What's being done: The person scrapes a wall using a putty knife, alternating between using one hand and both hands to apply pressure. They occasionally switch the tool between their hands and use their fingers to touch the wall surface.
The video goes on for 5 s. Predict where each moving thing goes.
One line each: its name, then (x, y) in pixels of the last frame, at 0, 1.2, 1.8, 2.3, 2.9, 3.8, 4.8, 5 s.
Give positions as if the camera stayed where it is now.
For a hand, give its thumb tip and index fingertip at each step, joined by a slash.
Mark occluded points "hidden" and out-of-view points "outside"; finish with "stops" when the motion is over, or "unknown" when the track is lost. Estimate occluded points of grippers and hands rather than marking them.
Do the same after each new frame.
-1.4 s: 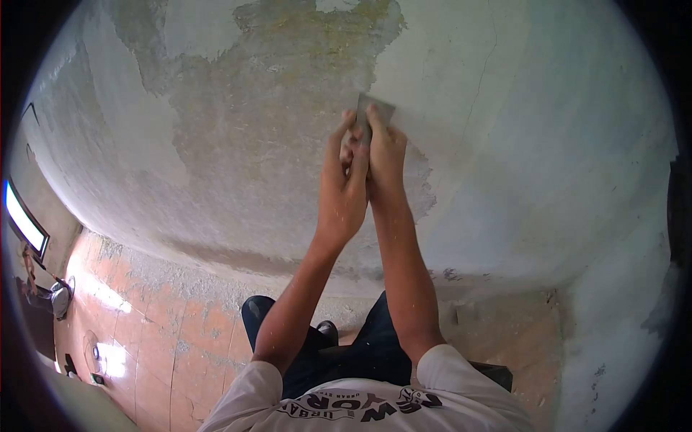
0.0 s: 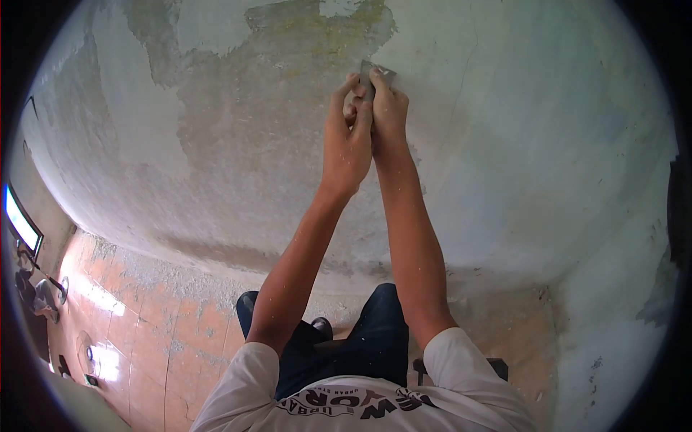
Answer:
putty knife with yellow handle: (370, 91) (385, 67) (394, 49) (358, 124) (331, 262) (317, 260) (325, 263) (318, 267)
left hand: (364, 105)/(357, 81) (386, 78)/(373, 56) (394, 59)/(380, 40) (354, 146)/(339, 116) (324, 263)/(333, 268) (316, 268)/(320, 265) (322, 275)/(326, 271) (316, 278)/(320, 275)
right hand: (375, 71)/(353, 81) (390, 46)/(376, 58) (398, 28)/(382, 37) (354, 101)/(349, 122) (337, 251)/(340, 250) (344, 247)/(334, 218) (361, 253)/(342, 235) (368, 245)/(367, 223)

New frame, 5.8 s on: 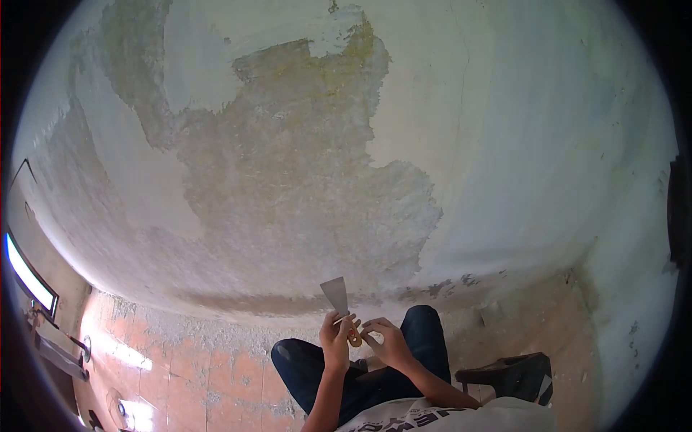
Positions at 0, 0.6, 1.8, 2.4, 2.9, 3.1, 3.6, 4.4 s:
putty knife with yellow handle: (342, 307) (371, 289) (393, 202) (401, 214) (387, 203) (389, 208) (385, 207) (375, 203)
left hand: (347, 317)/(347, 311) (372, 307)/(366, 297) (340, 316)/(345, 311) (340, 320)/(344, 313) (342, 325)/(346, 318) (339, 325)/(343, 318) (347, 326)/(351, 318) (345, 327)/(349, 319)
right hand: (366, 337)/(364, 330) (376, 319)/(387, 285) (398, 224)/(403, 196) (401, 233)/(408, 203) (392, 222)/(398, 194) (392, 231)/(399, 202) (388, 230)/(393, 201) (381, 227)/(385, 198)

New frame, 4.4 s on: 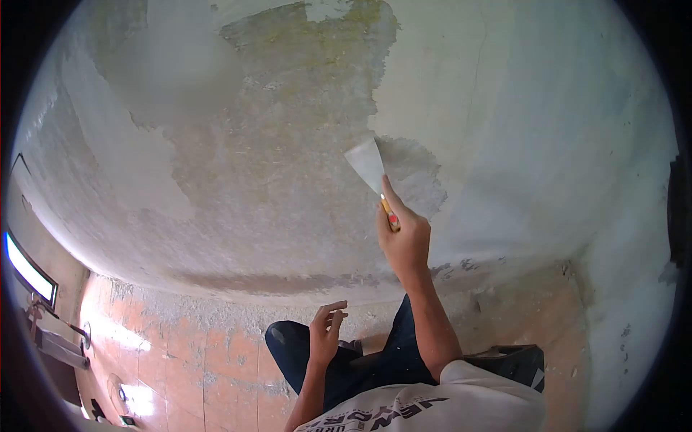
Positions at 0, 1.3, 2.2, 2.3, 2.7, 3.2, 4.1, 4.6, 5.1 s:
putty knife with yellow handle: (376, 184) (382, 166) (379, 174) (385, 184) (385, 174) (385, 178) (385, 178) (381, 172) (377, 180)
right hand: (382, 210)/(388, 178) (389, 192)/(396, 159) (386, 201)/(392, 169) (389, 209)/(396, 177) (390, 199)/(396, 168) (387, 204)/(395, 171) (388, 202)/(395, 169) (385, 200)/(392, 165) (370, 200)/(363, 183)

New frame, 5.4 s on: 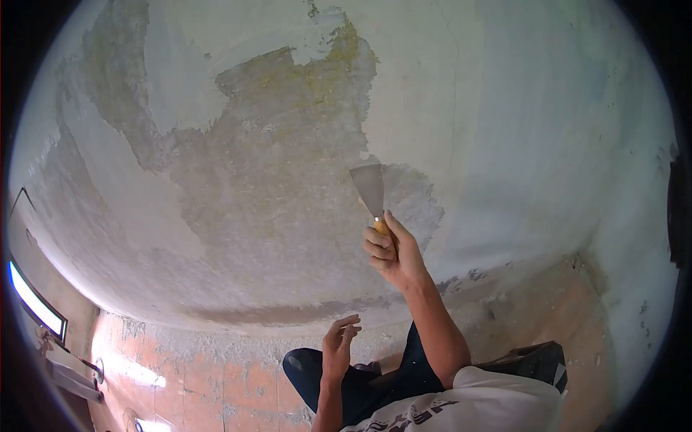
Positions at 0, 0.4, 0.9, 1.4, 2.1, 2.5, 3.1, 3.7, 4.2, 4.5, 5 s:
putty knife with yellow handle: (374, 205) (362, 211) (367, 200) (373, 206) (364, 198) (363, 192) (361, 182) (362, 181) (367, 188) (364, 185) (359, 175)
left hand: (352, 325)/(356, 319) (347, 328)/(351, 322) (351, 326)/(356, 320) (353, 328)/(357, 323) (356, 329)/(360, 323) (353, 327)/(357, 321) (381, 208)/(367, 177) (385, 209)/(370, 179) (389, 213)/(375, 183) (387, 214)/(372, 183) (381, 198)/(364, 170)
right hand: (382, 214)/(362, 202) (371, 217)/(360, 197) (372, 209)/(363, 189) (378, 211)/(369, 199) (371, 203)/(360, 187) (371, 196)/(363, 176) (371, 205)/(359, 184) (373, 207)/(361, 185) (379, 204)/(365, 183) (378, 205)/(362, 186) (376, 194)/(357, 178)

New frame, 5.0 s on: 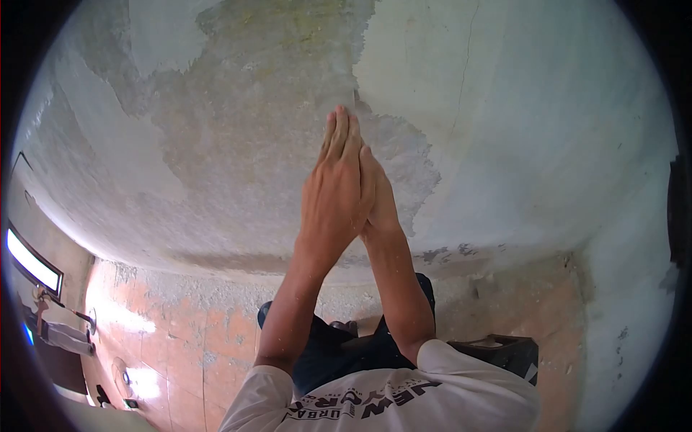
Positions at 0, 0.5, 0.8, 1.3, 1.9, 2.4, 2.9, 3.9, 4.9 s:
putty knife with yellow handle: (343, 122) (364, 168) (353, 127) (356, 132) (347, 114) (342, 99) (341, 103) (343, 111) (361, 150)
left hand: (363, 151)/(349, 118) (384, 200)/(374, 164) (377, 163)/(361, 124) (373, 163)/(364, 128) (368, 148)/(359, 110) (357, 126)/(352, 94) (356, 131)/(350, 100) unknown
right hand: (360, 145)/(342, 126) (378, 187)/(370, 165) (371, 152)/(360, 129) (376, 152)/(364, 133) (371, 137)/(357, 119) (365, 123)/(349, 105) (360, 124)/(346, 104) (365, 129)/(341, 112) (364, 166)/(371, 130)

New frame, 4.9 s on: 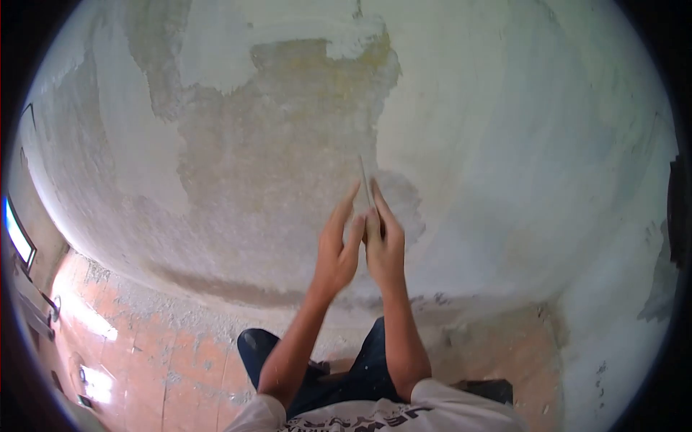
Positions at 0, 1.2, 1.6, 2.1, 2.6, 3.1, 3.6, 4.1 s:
putty knife with yellow handle: (369, 197) (285, 209) (371, 206) (377, 203) (377, 198) (376, 201) (372, 197) (382, 231)
left hand: (358, 216)/(356, 186) (286, 230)/(284, 205) (365, 220)/(370, 192) (384, 213)/(378, 180) (385, 209)/(377, 177) (381, 212)/(375, 181) (381, 206)/(374, 174) (380, 242)/(363, 207)
right hand: (370, 210)/(377, 181) (393, 322)/(389, 314) (392, 303)/(386, 292) (401, 304)/(391, 298) (404, 303)/(394, 296) (402, 313)/(392, 307) (397, 319)/(388, 312) (399, 269)/(384, 267)

